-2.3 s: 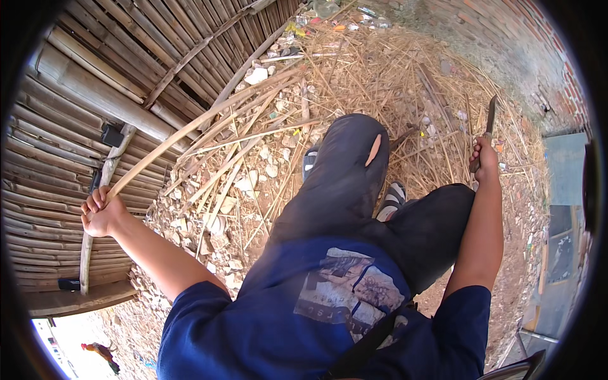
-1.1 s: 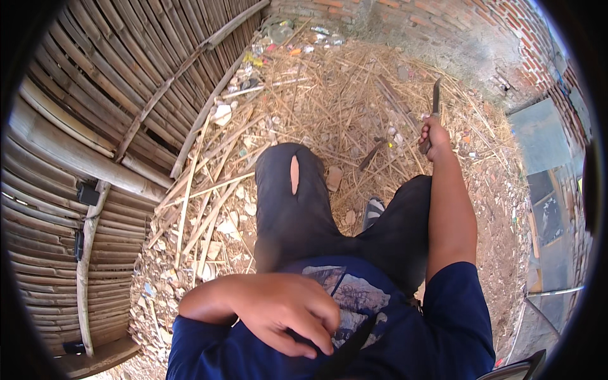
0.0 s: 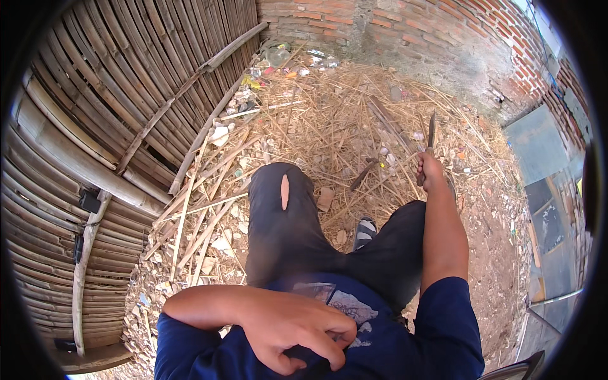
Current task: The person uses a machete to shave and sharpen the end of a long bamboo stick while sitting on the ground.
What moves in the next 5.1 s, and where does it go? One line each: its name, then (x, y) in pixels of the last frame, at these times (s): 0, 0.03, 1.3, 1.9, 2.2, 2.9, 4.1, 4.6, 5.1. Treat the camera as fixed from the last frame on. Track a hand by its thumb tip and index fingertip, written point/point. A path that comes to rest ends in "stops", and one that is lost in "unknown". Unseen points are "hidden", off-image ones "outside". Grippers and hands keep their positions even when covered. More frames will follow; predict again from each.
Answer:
machete with wooden handle: (429, 147) (429, 149) (431, 155) (433, 155) (439, 152) (436, 143) (444, 154) stops
long pale bamboo strip: (188, 195) (188, 195) (188, 195) (188, 195) (188, 195) (188, 195) (188, 195) (180, 206) (181, 200)
curved brown bamboo strip: hidden hidden hidden hidden (225, 210) (225, 210) (214, 212) stops
left hand: (300, 365)/(316, 356) (302, 364)/(317, 354) outside/(97, 330) (232, 240)/(223, 235) (211, 253)/(196, 249) (197, 265)/(191, 261) (181, 270)/(173, 268) (188, 268)/(187, 276) (186, 267)/(181, 273)
right hand: (419, 151)/(421, 159) (419, 152)/(421, 160) (424, 159)/(427, 165) (428, 158)/(431, 164) (434, 156)/(436, 162) (432, 148)/(434, 154) (439, 158)/(440, 165) stops

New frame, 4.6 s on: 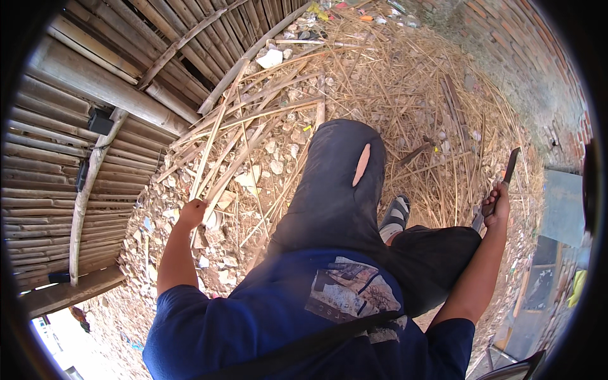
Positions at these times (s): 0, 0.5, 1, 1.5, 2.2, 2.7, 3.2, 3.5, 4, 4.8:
machete with wooden handle: (505, 180) (507, 181) (506, 182) (501, 166) (496, 161) (492, 156) (492, 155) (497, 163) (504, 181) (505, 184)
long pale bamboo strip: (214, 133) (217, 128) (215, 122) (209, 119) (210, 124) (208, 118) (213, 112) stops
curved brown bamboo strip: (247, 147) (246, 143) (238, 132) (239, 132) (239, 132) (239, 132) (228, 119) (231, 129) (234, 133) (227, 107)
left hand: (206, 200)/(203, 206) (205, 201)/(197, 205) (205, 194)/(199, 200) (208, 191)/(193, 184) (223, 191)/(204, 182) (202, 193)/(198, 189) (182, 179)/(184, 182) (189, 190)/(192, 195) (182, 205)/(187, 211) (195, 197)/(200, 201)
right hand: (500, 182)/(498, 188) (500, 183)/(497, 186) (500, 184)/(499, 191) (495, 171)/(494, 177) (490, 165)/(489, 172) (488, 159)/(487, 167) (485, 158)/(484, 166) (489, 165)/(488, 173) (497, 179)/(496, 186) (498, 182)/(496, 189)

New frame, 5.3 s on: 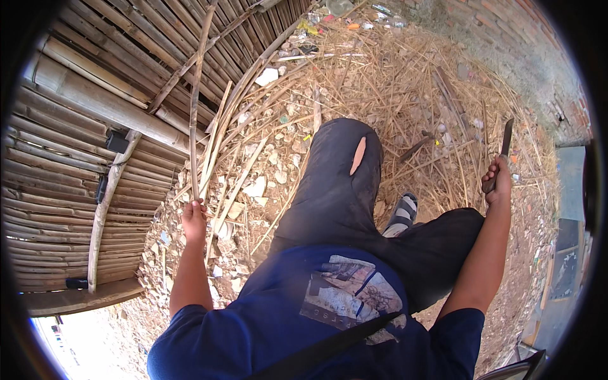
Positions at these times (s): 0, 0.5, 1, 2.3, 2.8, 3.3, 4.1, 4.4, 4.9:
machete with wooden handle: (503, 154) (495, 138) (474, 75) (403, 73) (403, 73) (423, 56) (393, 77) (443, 65) (480, 90)
curved brown bamboo strip: (195, 97) (209, 84) (326, 70) (364, 106) (364, 91) (354, 59) (353, 46) (369, 81) (286, 26)
left hand: (195, 200)/(202, 200) (203, 184)/(210, 184) (234, 155)/(238, 161) (142, 57)/outside outside outside outside outside/(336, 2) (99, 26)/(119, 25)
right hand: (497, 155)/(496, 162) (486, 140)/(485, 146) (455, 115)/(460, 112) (417, 135)/(417, 118) (412, 128)/(413, 119) (416, 101)/(414, 103) (388, 118)/(392, 121) (436, 114)/(432, 115) (471, 110)/(459, 114)

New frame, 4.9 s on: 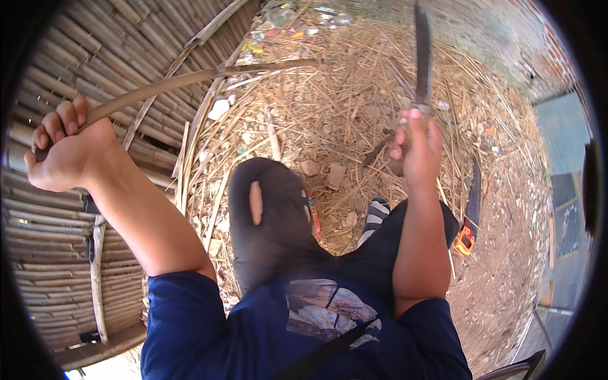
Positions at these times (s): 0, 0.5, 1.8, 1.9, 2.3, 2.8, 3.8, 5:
machete with wooden handle: (422, 81) (457, 97) (466, 131) (464, 131) (452, 117) (326, 49) (419, 95) (356, 73)
curved brown bamboo strip: (195, 77) (183, 183) hidden hidden hidden hidden hidden hidden
bamboo strip with dark patches: hidden hidden (235, 162) (234, 166) (236, 136) (278, 104) (254, 125) (304, 69)
left hand: (35, 148)/(48, 144) (132, 258)/(138, 256) (220, 211)/(215, 204) (219, 212)/(215, 205) (214, 195)/(209, 188) (214, 166)/(214, 153) (87, 174)/(105, 134) outside
right hand: (414, 108)/(403, 115) (458, 123)/(450, 128) (467, 141)/(462, 153) (467, 140)/(462, 153) (446, 135)/(448, 143) (327, 102)/(334, 93) (405, 104)/(403, 105) (352, 121)/(360, 110)

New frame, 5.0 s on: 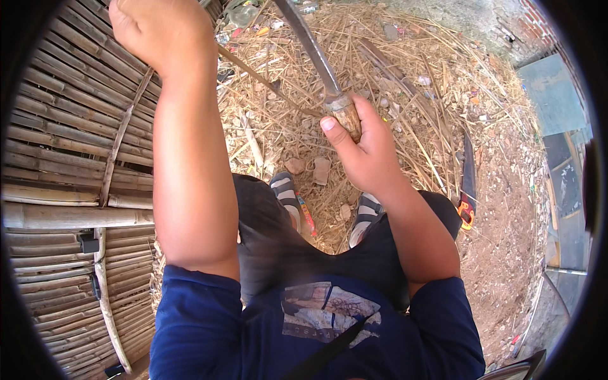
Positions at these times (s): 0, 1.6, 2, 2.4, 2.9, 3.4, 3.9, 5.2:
machete with wooden handle: (321, 66) (332, 128) (287, 117) (330, 111) (332, 118) (329, 115) (327, 109) (344, 126)
bamboo strip with dark patches: (257, 76) (255, 107) (215, 136) (203, 149) (200, 153) (201, 163) (191, 169) (233, 187)
left hand: outside (104, 95)/(110, 100) (68, 203)/(75, 210) (59, 226)/(69, 235) (54, 258)/(71, 248) (57, 253)/(72, 247) (62, 218)/(74, 212) (222, 232)/(202, 226)
right hand: (323, 122)/(332, 106) (330, 148)/(342, 144) (318, 154)/(324, 143) (347, 142)/(355, 134) (347, 145)/(354, 138) (352, 148)/(358, 140) (336, 144)/(347, 137) (379, 155)/(388, 149)

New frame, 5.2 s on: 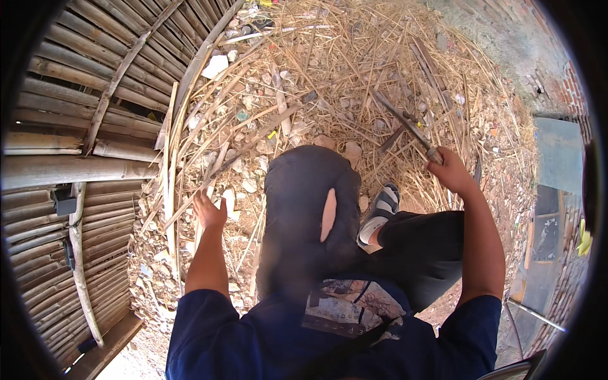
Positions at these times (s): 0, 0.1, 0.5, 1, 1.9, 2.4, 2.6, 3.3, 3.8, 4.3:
machete with wooden handle: (409, 127) (404, 142) (366, 138) (305, 120) (317, 111) (372, 105) stops
dark-handled hammer: (395, 136) (395, 136) (395, 136) (395, 136) (395, 136) (401, 128) (401, 136) (327, 109) (333, 93) (330, 88)
bamboo strip with dark patches: (242, 151) (242, 151) (255, 147) (262, 152) (258, 141) (263, 139) (264, 141) stops
left hand: (223, 200)/(200, 190) (226, 192)/(206, 178) (220, 186)/(212, 185) (239, 183)/(235, 194) (229, 170)/(224, 179) (229, 172)/(224, 181) (229, 177)/(224, 186) (232, 178)/(228, 188) (232, 177)/(227, 187) (236, 181)/(231, 190)
right hand: (428, 165)/(433, 160) (423, 172)/(426, 164) (390, 168)/(392, 159) (317, 151)/(328, 149) (330, 140)/(339, 142) (390, 131)/(401, 138) (387, 150)/(394, 158) (338, 129)/(346, 131) (333, 121)/(335, 125) (336, 112)/(333, 123)

